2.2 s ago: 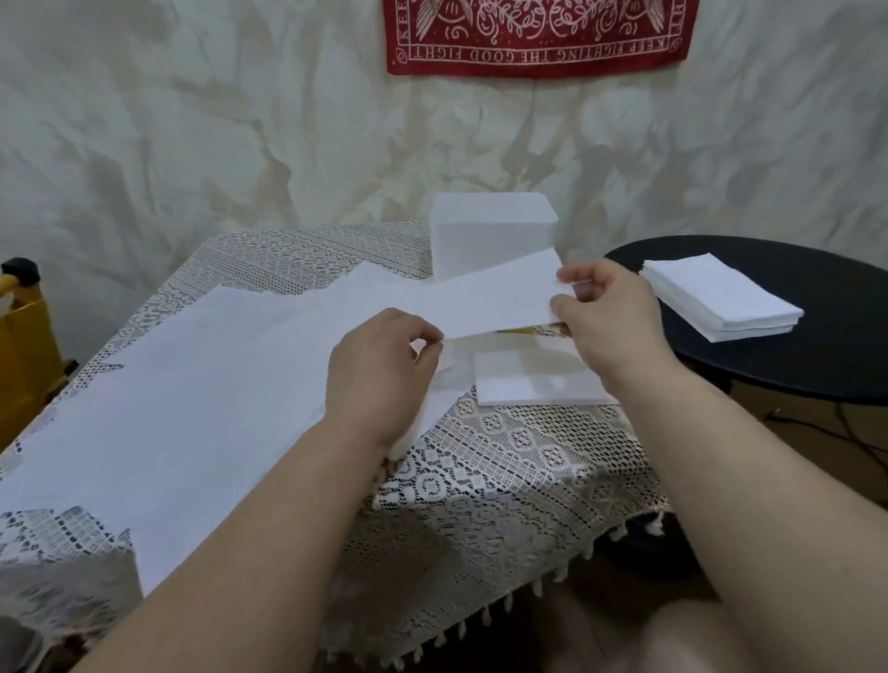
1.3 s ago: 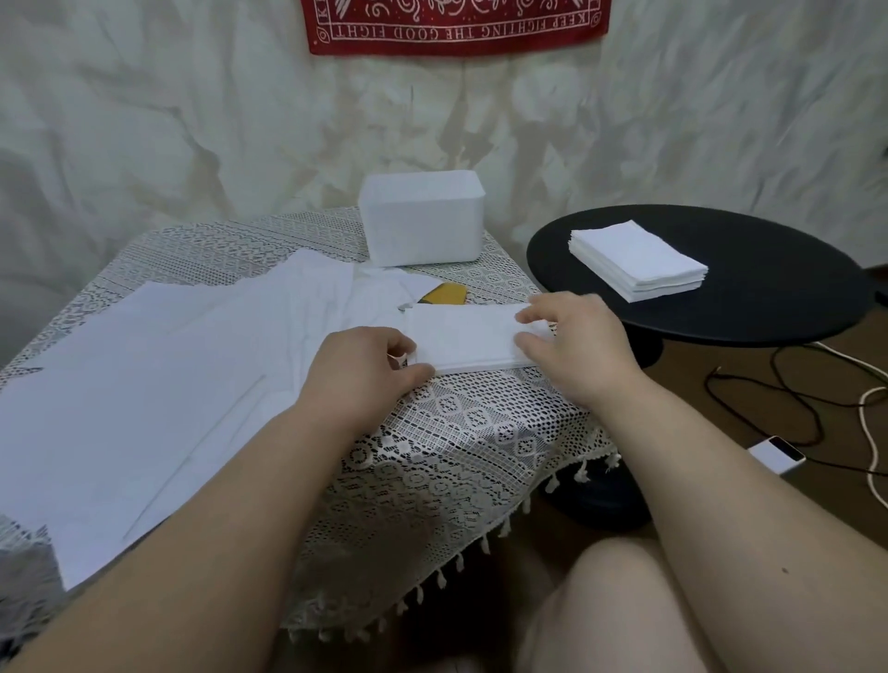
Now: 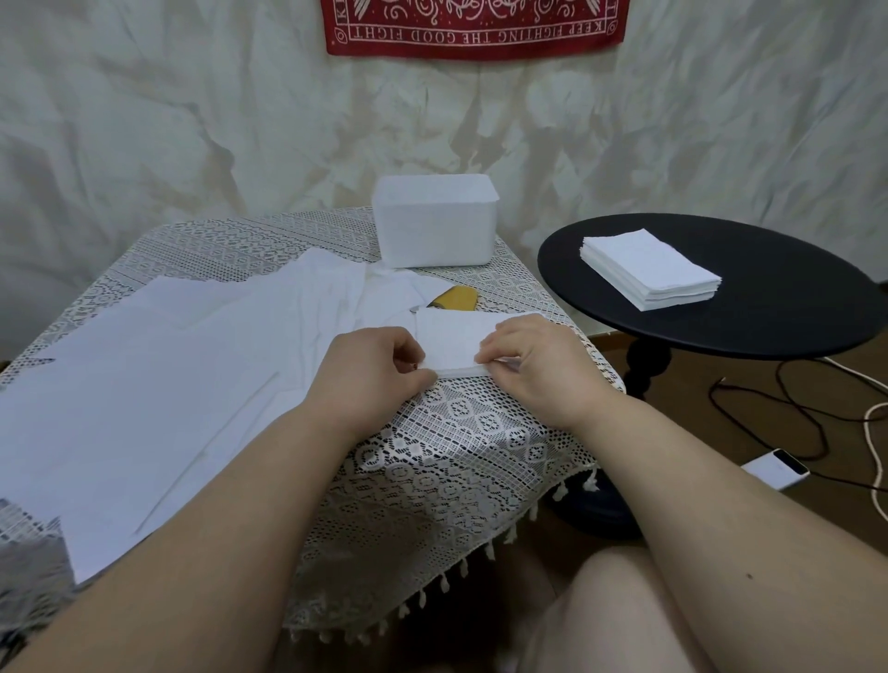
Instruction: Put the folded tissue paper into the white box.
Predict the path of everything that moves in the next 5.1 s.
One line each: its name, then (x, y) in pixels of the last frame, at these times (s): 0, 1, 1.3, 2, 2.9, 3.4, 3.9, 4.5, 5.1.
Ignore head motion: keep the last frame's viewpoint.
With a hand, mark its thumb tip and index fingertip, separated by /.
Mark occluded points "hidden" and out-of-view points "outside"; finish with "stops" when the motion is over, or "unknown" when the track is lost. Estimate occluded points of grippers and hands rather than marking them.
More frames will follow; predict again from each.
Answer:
white tissue sheet: (465, 340) (490, 339) (489, 340) (487, 340) (467, 342) stops
white tissue sheet: hidden hidden hidden hidden hidden (277, 366) (279, 362) (330, 354) (484, 281)
left hand: (435, 373)/(424, 363) (431, 371)/(423, 370) (433, 369)/(429, 356) (437, 369)/(424, 347) (407, 345)/(405, 291) (251, 410)/(220, 348) (259, 361)/(256, 363) (315, 338)/(324, 335) (410, 296)/(426, 275)
right hand: (489, 362)/(477, 361) (548, 335)/(549, 322) (540, 337)/(549, 324) (505, 368)/(535, 334) (456, 341)/(466, 297) (302, 371)/(295, 342) (295, 360)/(278, 315) (333, 333)/(318, 322) (550, 277)/(529, 265)

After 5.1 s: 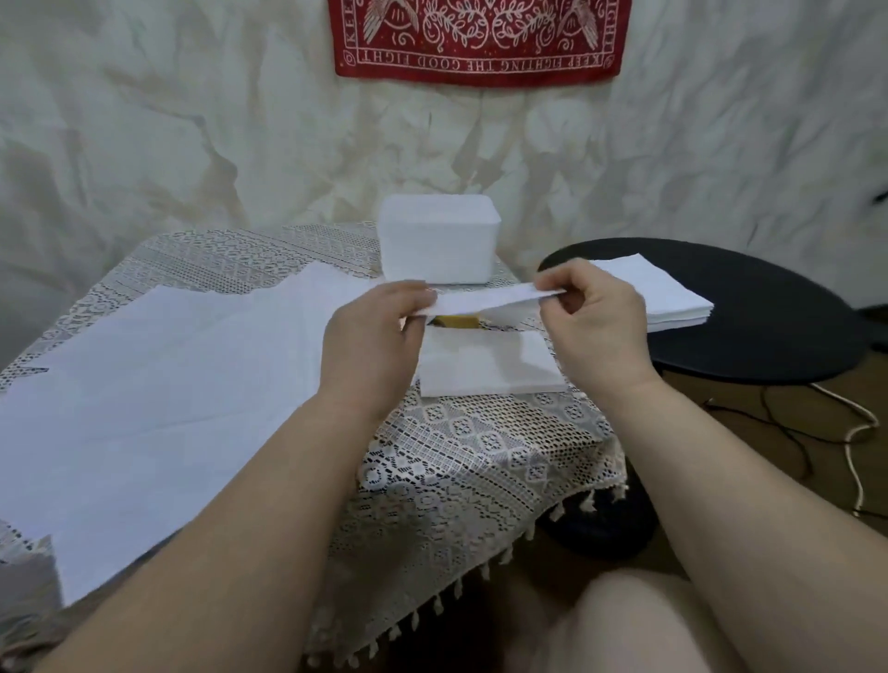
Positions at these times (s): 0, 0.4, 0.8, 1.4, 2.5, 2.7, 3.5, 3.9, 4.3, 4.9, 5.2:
white tissue sheet: (486, 301) (478, 346) (491, 314) (456, 344) (492, 358) (491, 358) (492, 359) (486, 360) (476, 359) stops
left hand: (413, 315)/(429, 294) (412, 365)/(438, 337) (419, 308)/(436, 293) (389, 335)/(385, 273) (438, 375)/(444, 360) (438, 385)/(440, 358) (442, 385)/(423, 357) stops
right hand: (550, 300)/(530, 287) (552, 348)/(527, 339) (550, 310)/(541, 304) (539, 336)/(531, 292) (569, 361)/(542, 357) (562, 367)/(543, 351) (546, 376)/(539, 343) (514, 360)/(514, 346) (477, 378)/(476, 374) (481, 376)/(476, 382) (485, 374)/(477, 380)

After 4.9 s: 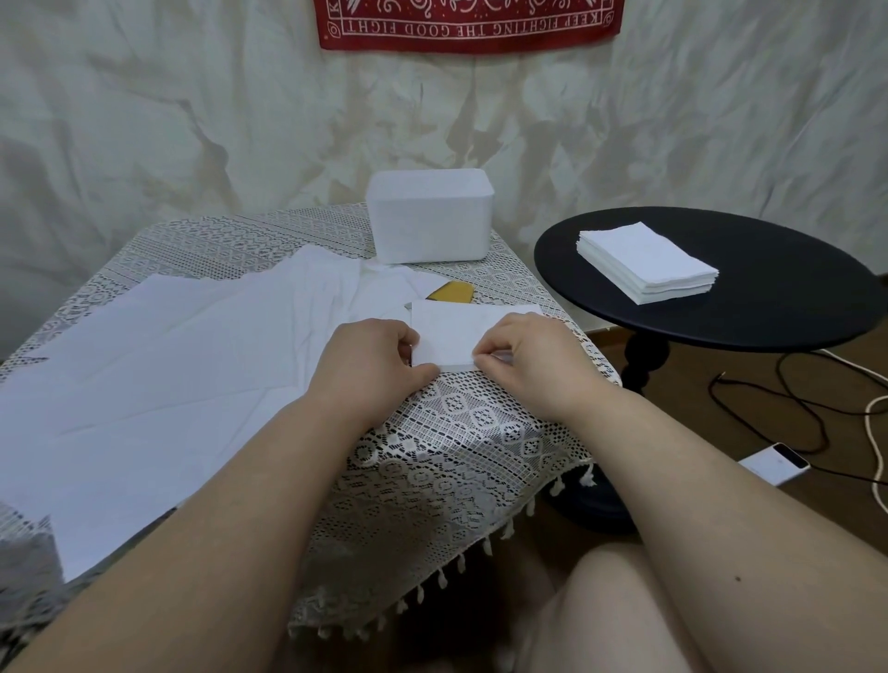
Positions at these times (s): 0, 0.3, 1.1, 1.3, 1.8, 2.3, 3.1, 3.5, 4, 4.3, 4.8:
white tissue sheet: (458, 333) (457, 332) (477, 332) (476, 333) (428, 330) stops
white tissue sheet: hidden hidden hidden hidden hidden hidden (262, 337) (307, 332) (265, 333) (264, 352) (274, 360)
left hand: (438, 361)/(418, 334) (438, 360)/(418, 337) (442, 354)/(415, 328) (440, 359)/(415, 339) (432, 346)/(429, 320) (362, 336)/(344, 278) (252, 370)/(252, 362) (275, 403)/(257, 319) (187, 324)/(186, 295) (172, 317)/(173, 289) (246, 355)/(234, 322)
right hand: (477, 352)/(472, 358) (480, 350)/(473, 356) (486, 360)/(528, 347) (488, 360)/(524, 341) (477, 349)/(476, 316) (414, 325)/(417, 270) (280, 354)/(274, 348) (386, 307)/(384, 311) (320, 307)/(305, 285) (339, 335)/(327, 319) (296, 341)/(305, 337)

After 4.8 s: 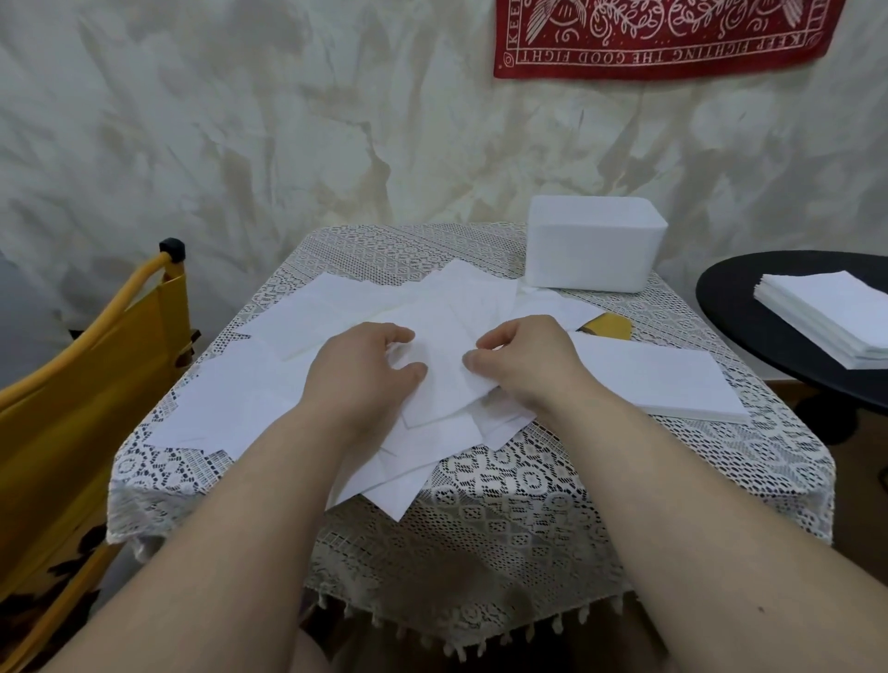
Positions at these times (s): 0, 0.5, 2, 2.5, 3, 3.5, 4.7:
white tissue sheet: (441, 369) (475, 314) (657, 373) (646, 372) (629, 368) hidden hidden
stack of folded white tissues: (659, 380) (659, 380) (659, 380) (659, 380) (786, 402) (769, 392) (706, 282)
left hand: (418, 361)/(408, 328) (438, 303)/(405, 227) (605, 402)/(605, 379) (601, 396)/(573, 358) (596, 393)/(577, 366) (597, 393)/(586, 350) (566, 291)/(558, 273)
right hand: (466, 355)/(472, 352) (528, 313)/(517, 305) (746, 375)/(731, 365) (728, 370)/(723, 365) (644, 409)/(652, 372) (653, 382)/(650, 385) (597, 322)/(586, 313)

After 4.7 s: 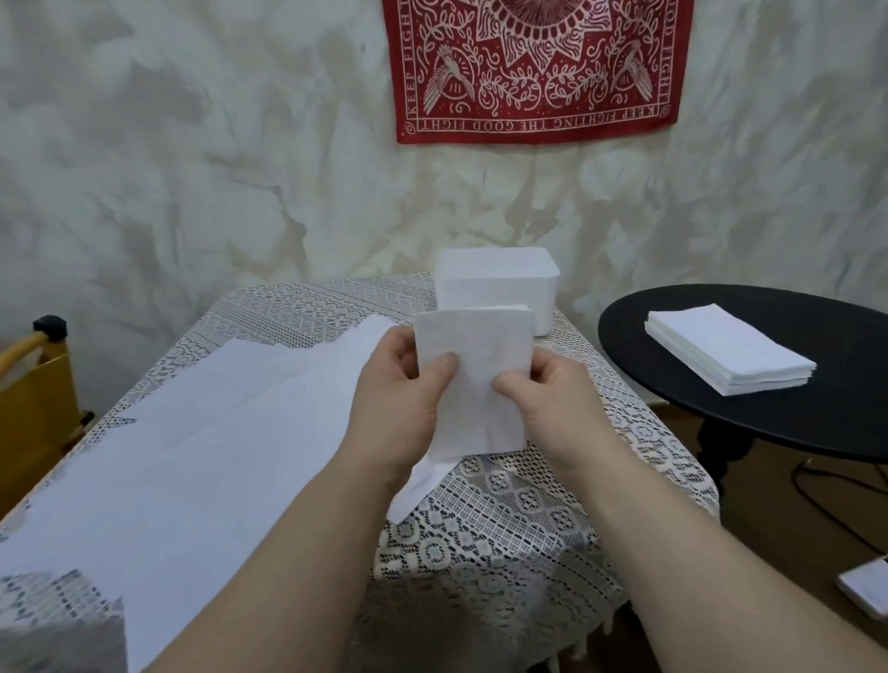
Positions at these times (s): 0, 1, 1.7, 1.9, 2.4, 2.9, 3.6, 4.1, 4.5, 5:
stack of folded white tissues: (475, 382) (494, 388) (490, 389) (467, 390) (426, 321) (515, 228) (553, 243) (505, 282) (490, 295) (477, 301)
left hand: (455, 349)/(446, 332) (447, 325)/(476, 334) (457, 326)/(468, 332) (457, 320)/(436, 278) (347, 286)/(361, 307) (411, 235)/(417, 231) (451, 319)/(439, 281) (467, 332)/(441, 280) (467, 340)/(438, 293) (464, 348)/(437, 299)
right hand: (490, 376)/(478, 368) (517, 325)/(503, 330) (486, 343)/(492, 337) (463, 343)/(460, 333) (490, 330)/(483, 330) (574, 249)/(565, 237) (607, 255)/(598, 242) (564, 279)/(547, 275) (545, 287)/(531, 291) (486, 326)/(481, 260)

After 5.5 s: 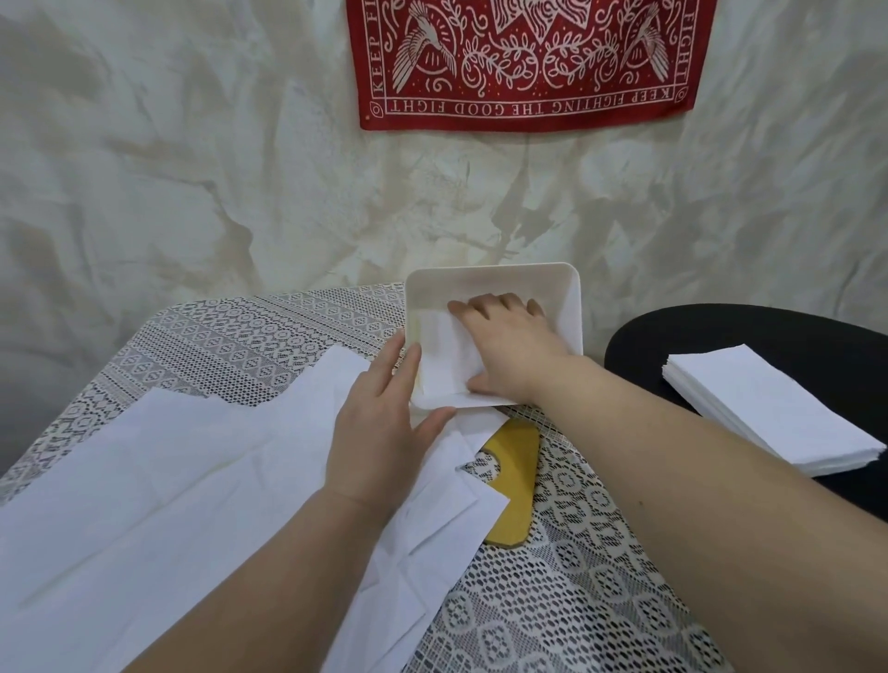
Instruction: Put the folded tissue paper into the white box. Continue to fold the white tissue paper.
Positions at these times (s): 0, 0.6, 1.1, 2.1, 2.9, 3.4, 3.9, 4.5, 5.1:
white plastic box: (493, 336) (493, 335) (484, 317) stops
yellow slotted lid: (511, 479) (511, 479) (511, 479) (504, 481) (603, 422) (231, 361) (254, 358) (220, 382) (220, 382)
left hand: (446, 409)/(409, 346) (447, 410)/(411, 346) (435, 403)/(418, 348) (426, 445)/(420, 459) (635, 521)/(572, 420) (278, 424)/(282, 371) (288, 373)/(291, 359) (321, 589)/(274, 467) (112, 524)/(103, 488)
right hand: (470, 377)/(451, 297) (460, 353)/(471, 295) (475, 386)/(488, 328) (493, 445)/(515, 412) (724, 407)/(700, 398) (349, 381)/(336, 382) (358, 408)/(343, 402) (369, 541)/(375, 516) (268, 537)/(276, 493)

